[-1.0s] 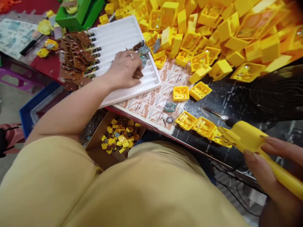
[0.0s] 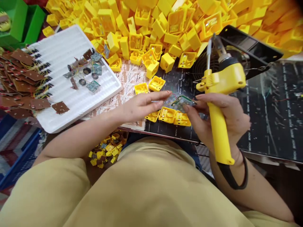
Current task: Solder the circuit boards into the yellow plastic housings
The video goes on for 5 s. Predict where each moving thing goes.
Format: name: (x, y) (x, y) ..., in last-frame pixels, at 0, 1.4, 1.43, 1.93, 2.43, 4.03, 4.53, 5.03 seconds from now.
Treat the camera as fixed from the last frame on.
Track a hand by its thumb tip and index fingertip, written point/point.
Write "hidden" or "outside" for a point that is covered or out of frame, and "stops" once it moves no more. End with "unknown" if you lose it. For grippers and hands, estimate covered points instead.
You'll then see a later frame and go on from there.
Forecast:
yellow soldering gun: (220, 85) (199, 131) (199, 131) (223, 128) hidden (205, 133) (214, 131) (207, 116)
left hand: (173, 104)/(176, 96) (160, 107)/(160, 110) (160, 107)/(160, 110) (161, 107)/(159, 109) (160, 112)/(160, 114) (158, 113)/(156, 117) (159, 113)/(156, 117) (158, 114)/(161, 112)
right hand: (184, 107)/(197, 100) (197, 145)/(201, 144) (197, 145)/(200, 143) (218, 147)/(221, 136) unknown

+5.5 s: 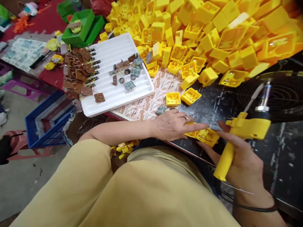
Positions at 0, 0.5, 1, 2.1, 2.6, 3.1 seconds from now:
yellow soldering gun: (246, 129) (246, 129) (284, 123) outside hidden hidden
yellow plastic housing: (192, 131) (183, 128) stops
yellow plastic housing: (208, 137) (203, 132) stops
brown-backed circuit board with wires: (129, 85) (115, 75) (187, 99) hidden hidden hidden
left hand: (189, 138)/(205, 127) (124, 60)/(121, 73) (194, 95)/(181, 103) (204, 124)/(203, 126) (191, 125)/(189, 126) (193, 122)/(191, 123)
right hand: (199, 142)/(217, 129) (198, 140)/(221, 124) (221, 137)/(232, 129) (232, 155)/(254, 151) unknown

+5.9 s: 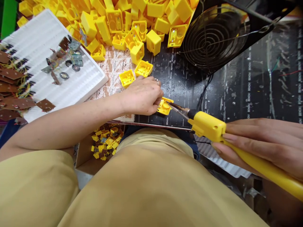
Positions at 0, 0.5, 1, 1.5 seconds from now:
yellow soldering gun: (209, 127) (211, 100) (214, 63) (175, 59)
yellow plastic housing: (143, 69) (143, 69) (143, 69) (159, 84)
left hand: (154, 103)/(153, 106) (156, 110)/(169, 96) (118, 111)/(122, 102) (130, 92)/(133, 87)

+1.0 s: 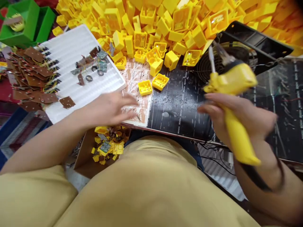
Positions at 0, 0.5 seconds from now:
yellow soldering gun: (231, 83) (194, 76)
yellow plastic housing: (160, 82) (176, 95)
left hand: (138, 115)/(139, 107) (145, 99)/(147, 95)
right hand: (191, 101)/(190, 95) (172, 102)/(175, 91)

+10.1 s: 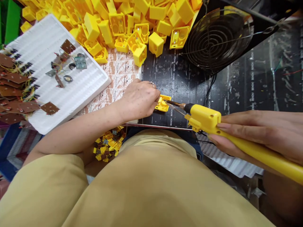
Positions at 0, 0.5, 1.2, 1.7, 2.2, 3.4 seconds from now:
yellow soldering gun: (205, 120) (200, 119) (193, 117) (190, 115) (200, 116) (206, 118)

